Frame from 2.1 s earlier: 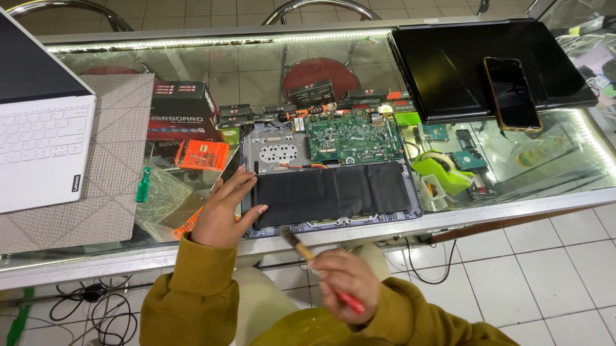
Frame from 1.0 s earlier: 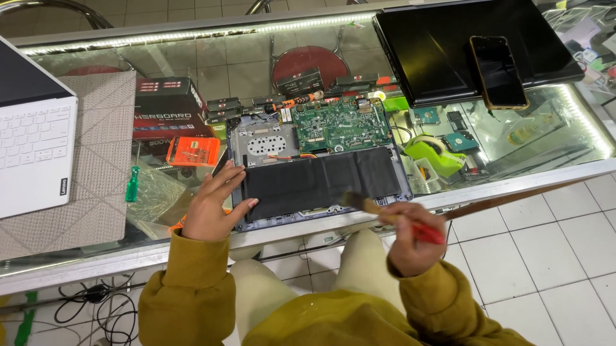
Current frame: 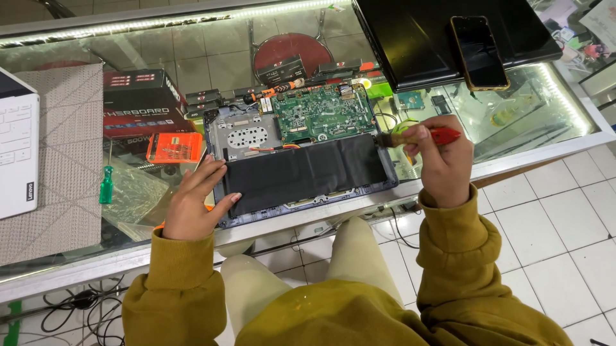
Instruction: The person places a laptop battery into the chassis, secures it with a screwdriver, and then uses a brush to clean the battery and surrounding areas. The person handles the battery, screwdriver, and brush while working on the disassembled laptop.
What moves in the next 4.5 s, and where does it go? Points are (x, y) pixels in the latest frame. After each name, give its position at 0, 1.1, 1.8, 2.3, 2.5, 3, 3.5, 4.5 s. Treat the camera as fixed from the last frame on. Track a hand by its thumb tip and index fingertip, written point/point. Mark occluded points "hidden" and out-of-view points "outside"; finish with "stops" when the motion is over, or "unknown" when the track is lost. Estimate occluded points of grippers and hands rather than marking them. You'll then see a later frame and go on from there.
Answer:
paintbrush with red-tipped wooden handle: (416, 138) (414, 148) (418, 154) (334, 190) (275, 173) (234, 179) (217, 181) (230, 210)
left hand: (239, 196)/(227, 169) (236, 195)/(226, 168) (236, 194)/(226, 167) (229, 188)/(223, 169) (232, 191)/(220, 168) (204, 185)/(210, 160) stops
right hand: (424, 125)/(419, 129) (420, 138)/(416, 140) (427, 143)/(428, 144) (339, 190)/(339, 185) (276, 169)/(274, 166) (229, 184)/(224, 179) (200, 181)/(209, 174) (226, 215)/(217, 212)

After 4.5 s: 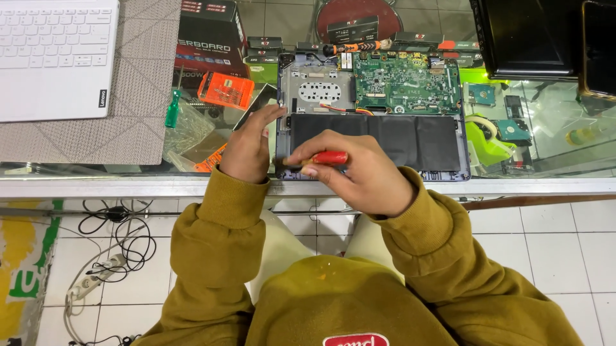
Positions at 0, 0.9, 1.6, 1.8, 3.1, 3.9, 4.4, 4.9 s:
paintbrush with red-tipped wooden handle: (310, 161) (305, 110) (301, 33) (293, 74) (319, 157) (485, 128) (483, 102) (381, 72)
left hand: (263, 129)/(277, 107) (260, 129)/(272, 99) (263, 129)/(262, 95) (273, 131)/(263, 96) (270, 139)/(272, 106) (280, 136)/(277, 116) (276, 136)/(277, 118) (273, 135)/(277, 117)
right hand: (305, 165)/(297, 159) (302, 103)/(302, 100) (289, 32)/(294, 31) (279, 69)/(283, 67) (311, 152)/(310, 149) (500, 120)/(497, 119) (499, 91)/(495, 92) (382, 66)/(380, 60)

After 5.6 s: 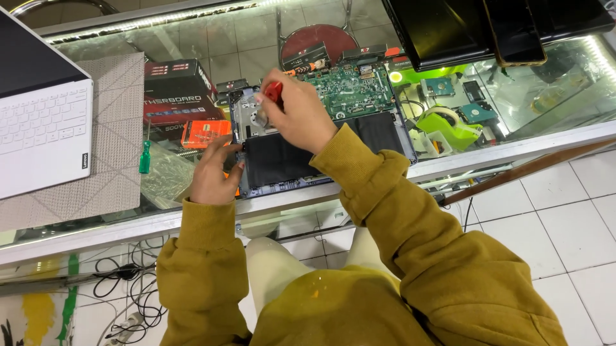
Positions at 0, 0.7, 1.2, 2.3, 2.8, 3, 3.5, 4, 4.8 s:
paintbrush with red-tipped wooden handle: (267, 102) (281, 79) (263, 86) (258, 69) (259, 70) (245, 73) (255, 70) (290, 38) (311, 35)
left hand: (241, 163)/(239, 148) (237, 162)/(238, 145) (239, 162)/(241, 143) (237, 162)/(239, 144) (237, 163)/(239, 144) (237, 162)/(239, 144) (238, 163)/(240, 144) (239, 162)/(240, 145) (260, 86)/(260, 83)
right hand: (262, 97)/(264, 94) (275, 63)/(283, 74) (250, 85)/(264, 91) (242, 70)/(265, 72) (244, 68)/(265, 72) (230, 76)/(245, 78) (240, 67)/(261, 72) (299, 14)/(299, 24) (311, 14)/(315, 28)

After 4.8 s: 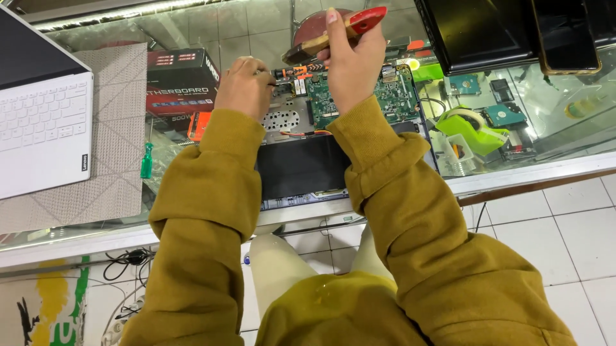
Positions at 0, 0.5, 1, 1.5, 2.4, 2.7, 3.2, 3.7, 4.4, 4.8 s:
paintbrush with red-tipped wooden handle: (332, 37) (270, 68) (249, 83) (236, 88) (264, 33) (314, 84) (419, 104) (396, 97) (355, 87) (355, 87)
orange and black screwdriver: (302, 70) (302, 70) (302, 70) (302, 70) (302, 70) (302, 70) (302, 70) (302, 70) (292, 24) (348, 18)
left hand: (272, 85)/(271, 81) (263, 82)/(271, 80) (262, 87)/(265, 84) (242, 82)/(251, 77) (232, 79)/(244, 77) (257, 81)/(262, 77) (261, 89)/(266, 81) (274, 88)/(277, 82) (254, 78)/(265, 65) (306, 135)/(301, 134)
right hand: (333, 13)/(337, 30) (267, 66)/(287, 72) (260, 83)/(289, 85) (254, 85)/(261, 84) (332, 6)/(319, 10) (399, 88)/(401, 69) (439, 133)/(420, 115) (384, 86)/(375, 77) (305, 29)/(301, 25) (347, 22)/(345, 17)

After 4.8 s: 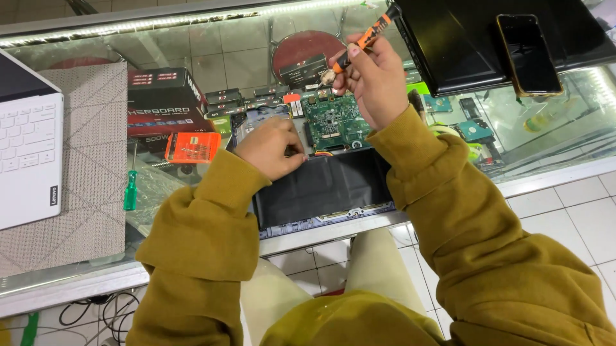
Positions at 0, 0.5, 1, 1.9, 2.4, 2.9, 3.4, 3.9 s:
orange and black screwdriver: (360, 45) (342, 61) (345, 59) (247, 82) (242, 81) (237, 87) stops
left hand: (305, 156)/(300, 156) (299, 157)/(297, 156) (295, 153)/(299, 142) (221, 118)/(231, 113) (237, 103)/(240, 95) (247, 101)/(236, 94) (241, 92)/(238, 79) (240, 95)/(232, 93)
right hand: (353, 49)/(350, 44) (327, 69)/(326, 70) (326, 64)/(325, 64) (237, 91)/(239, 88) (233, 95)/(232, 91) (233, 69)/(210, 39) (238, 66)/(218, 50) (224, 74)/(232, 63)

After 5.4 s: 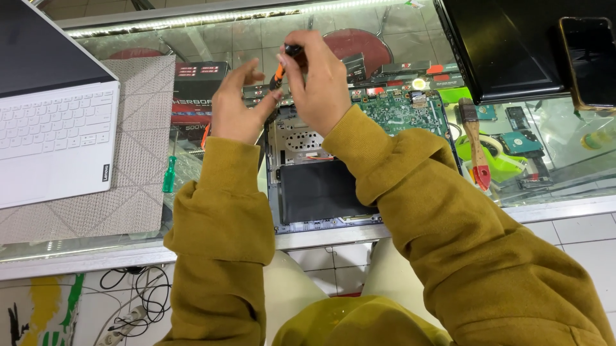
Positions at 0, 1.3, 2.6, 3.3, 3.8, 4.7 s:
paintbrush with red-tipped wooden handle: (475, 143) (475, 143) (475, 143) (470, 136) (468, 142) (496, 117)
orange and black screwdriver: (281, 71) (307, 58) (316, 59) (261, 74) (307, 145) (338, 201)
left hand: (279, 92)/(257, 60) (280, 91)/(280, 85) (266, 86)/(273, 73) (267, 81)/(276, 81) (328, 154)/(329, 141) (325, 198)/(348, 193)
right hand: (283, 55)/(286, 45) (320, 28)/(330, 20) (329, 28)/(339, 15) (467, 142)/(474, 132) (484, 171)/(463, 153) (522, 117)/(508, 106)

